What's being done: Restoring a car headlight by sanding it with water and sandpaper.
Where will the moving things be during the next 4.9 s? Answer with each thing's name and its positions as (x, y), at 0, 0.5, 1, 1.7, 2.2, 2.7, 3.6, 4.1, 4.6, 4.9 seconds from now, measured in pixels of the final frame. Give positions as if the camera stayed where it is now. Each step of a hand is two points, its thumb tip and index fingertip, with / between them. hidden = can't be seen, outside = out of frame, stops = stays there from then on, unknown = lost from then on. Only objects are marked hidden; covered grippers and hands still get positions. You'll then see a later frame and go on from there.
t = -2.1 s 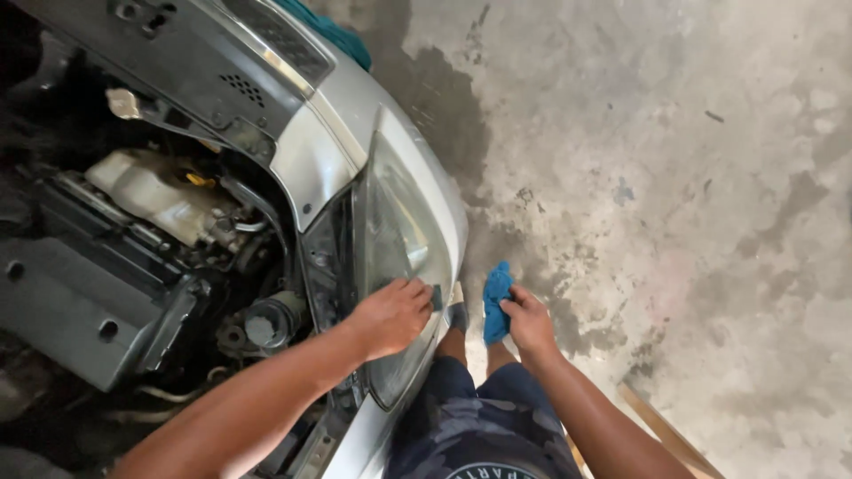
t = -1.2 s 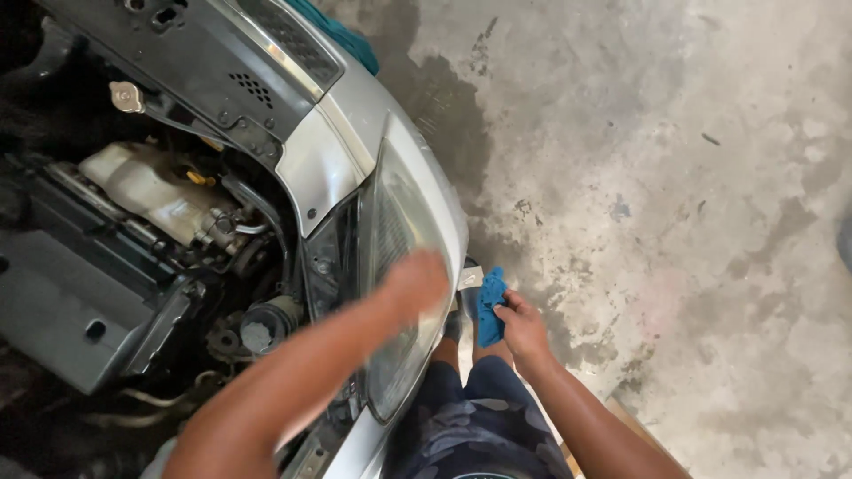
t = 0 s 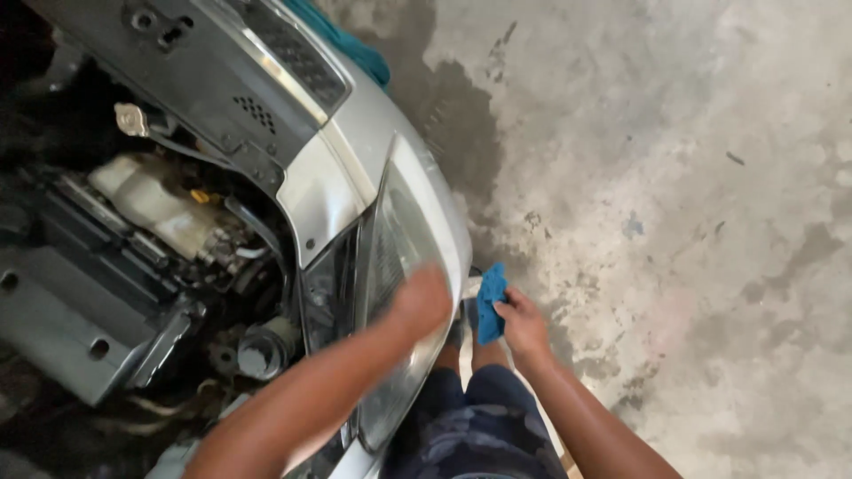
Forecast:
blue cloth: (491, 302) (478, 292) (461, 326) (398, 231) (392, 210) (367, 377) outside outside outside outside
folded gray sandpaper: hidden (437, 325) (424, 335) (331, 340) (312, 398) (322, 449) outside outside outside outside
left hand: (434, 295)/(428, 278) (425, 364)/(427, 344) (404, 368)/(414, 339) (333, 372)/(330, 349) (320, 411)/(316, 387) (330, 476)/(322, 455) outside outside outside outside
right hand: (499, 309)/(495, 294) (480, 291)/(477, 274) (461, 333)/(456, 319) (379, 274)/(385, 241) (374, 240)/(381, 213) (392, 409)/(365, 398) outside outside outside outside

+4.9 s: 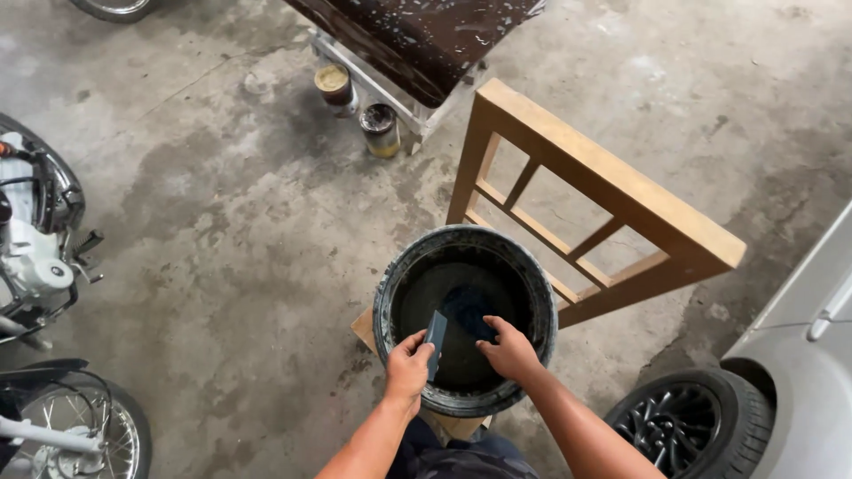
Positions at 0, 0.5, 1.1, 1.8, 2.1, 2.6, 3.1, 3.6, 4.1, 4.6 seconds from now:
blue cloth: (469, 311) (463, 307) (468, 343) (482, 300) (469, 316) (455, 295) (468, 307) (476, 302) (476, 302) (463, 320)
folded gray sandpaper: (435, 339) (431, 336) (426, 312) (443, 323) (422, 314) (421, 318) (420, 322) (438, 289) (461, 306) (421, 309)
left hand: (431, 344)/(434, 332) (426, 339)/(431, 330) (428, 319)/(425, 305) (444, 323)/(449, 314) (421, 320)/(421, 308) (455, 299)/(464, 292) (420, 327)/(420, 320) (437, 298)/(438, 285) (466, 314)/(473, 303) (421, 316)/(422, 304)
right hand: (479, 343)/(487, 316) (453, 346)/(454, 327) (470, 344)/(465, 328) (480, 286)/(493, 289) (463, 320)/(471, 311) (477, 282)/(481, 278) (475, 306)/(487, 301) (497, 284)/(491, 278) (485, 266)/(486, 282) (461, 313)/(469, 307)

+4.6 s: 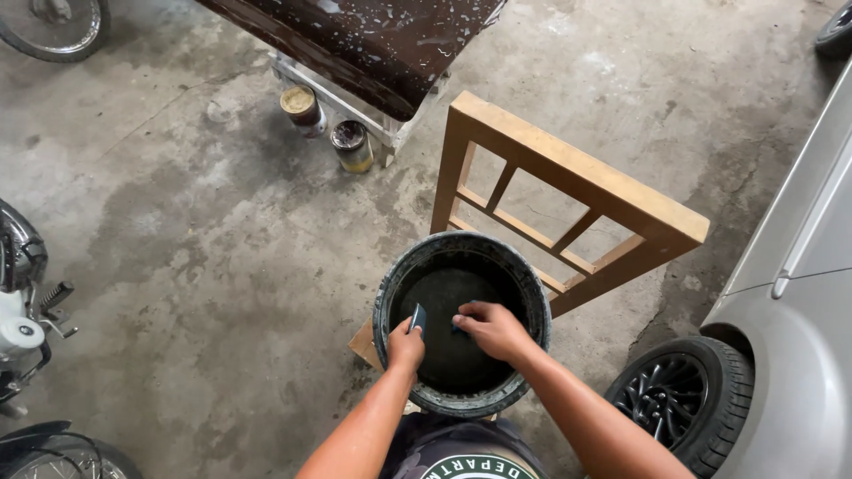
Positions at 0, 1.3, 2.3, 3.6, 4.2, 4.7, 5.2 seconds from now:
blue cloth: (461, 325) (460, 320) (469, 322) (472, 314) (455, 321) (527, 430) outside
folded gray sandpaper: (417, 319) (414, 314) (436, 324) (457, 310) (438, 320) (503, 449) outside
left hand: (418, 326)/(417, 314) (415, 320)/(412, 308) (436, 327)/(436, 314) (454, 315)/(463, 302) (437, 325)/(445, 312) (508, 418)/(518, 419) outside
right hand: (458, 318)/(464, 312) (456, 312)/(459, 303) (479, 307)/(482, 300) (477, 279)/(471, 296) (474, 285)/(463, 299) (532, 402)/(534, 393) outside

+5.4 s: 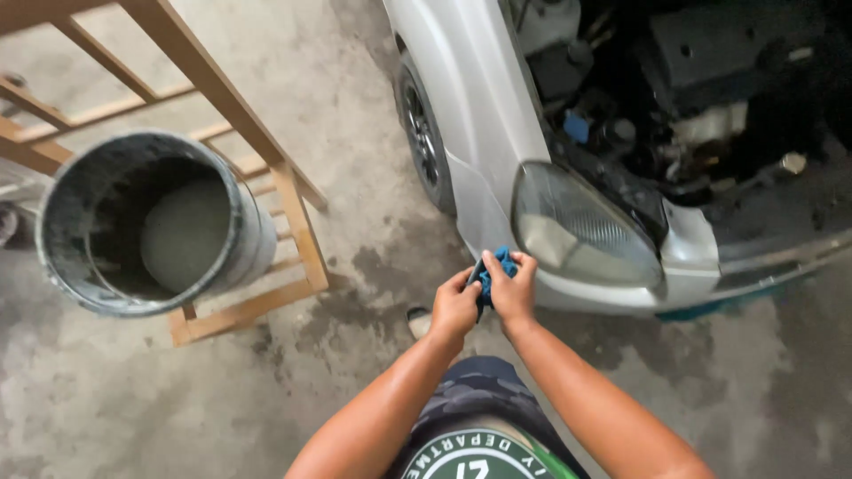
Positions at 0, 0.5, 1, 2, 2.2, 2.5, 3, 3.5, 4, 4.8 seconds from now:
blue cloth: (498, 271) (571, 245) (570, 283) (530, 163) (562, 226) (565, 198) (580, 202) (585, 200) (578, 186) (582, 191)
folded gray sandpaper: (477, 281) (520, 280) (544, 315) (542, 290) (535, 263) (534, 232) (533, 179) hidden hidden hidden
left hand: (480, 282)/(482, 268) (520, 284)/(519, 268) (544, 318)/(535, 307) (544, 297)/(533, 289) (543, 269)/(529, 259) (546, 204)/(529, 184) (548, 201)/(531, 177) (574, 218)/(563, 195) (567, 195)/(549, 180) (562, 200)/(553, 179)
right hand: (488, 256)/(513, 256) (565, 244)/(578, 236) (593, 286)/(569, 277) (566, 198)/(547, 183) (601, 242)/(584, 231) (587, 210)/(577, 196) (577, 207)/(583, 195) (589, 204)/(588, 195) (583, 192)/(567, 180) (575, 189)/(572, 179)

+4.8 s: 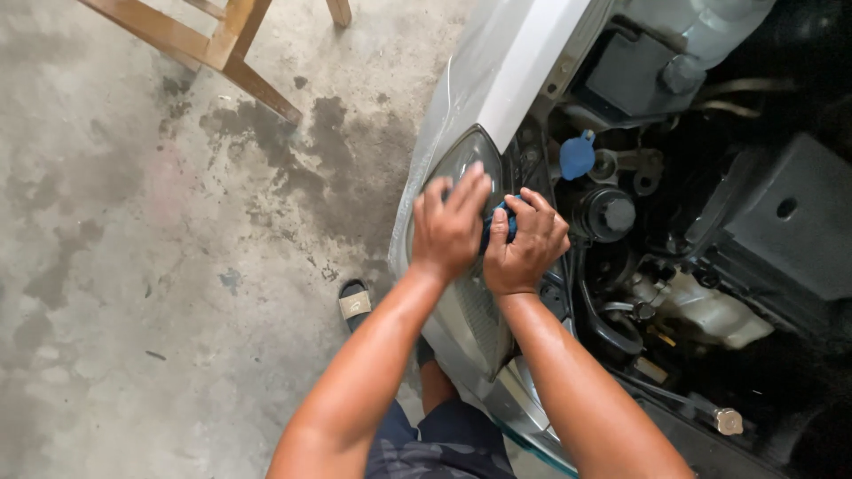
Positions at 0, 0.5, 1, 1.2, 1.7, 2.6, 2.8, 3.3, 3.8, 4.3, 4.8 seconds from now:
folded gray sandpaper: hidden (455, 159) (446, 205) (443, 223) (445, 203) (449, 166) (441, 232) (450, 208) (458, 185) (466, 162) (455, 175)
left hand: (475, 212)/(485, 179) (473, 191)/(486, 154) (471, 205)/(483, 167) (468, 249)/(483, 214) (474, 206)/(485, 164) (474, 199)/(487, 161) (466, 249)/(480, 213) (443, 235)/(451, 198) (448, 214)/(452, 180) (456, 190)/(460, 157) (449, 195)/(451, 163)

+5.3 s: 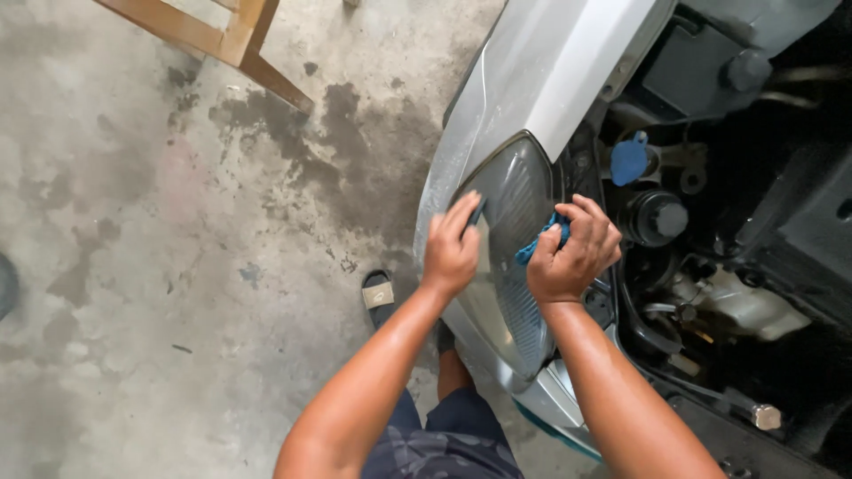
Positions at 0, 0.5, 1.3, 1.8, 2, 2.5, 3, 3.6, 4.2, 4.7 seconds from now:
folded gray sandpaper: (475, 213) (471, 220) (451, 225) (446, 230) (490, 178) hidden hidden hidden hidden hidden
left hand: (473, 224)/(477, 193) (467, 238)/(472, 207) (453, 240)/(455, 213) (448, 234)/(447, 211) (488, 194)/(490, 162) (513, 192)/(518, 153) (512, 203)/(516, 163) (512, 218)/(529, 175) (509, 216)/(532, 176) (517, 201)/(539, 158)

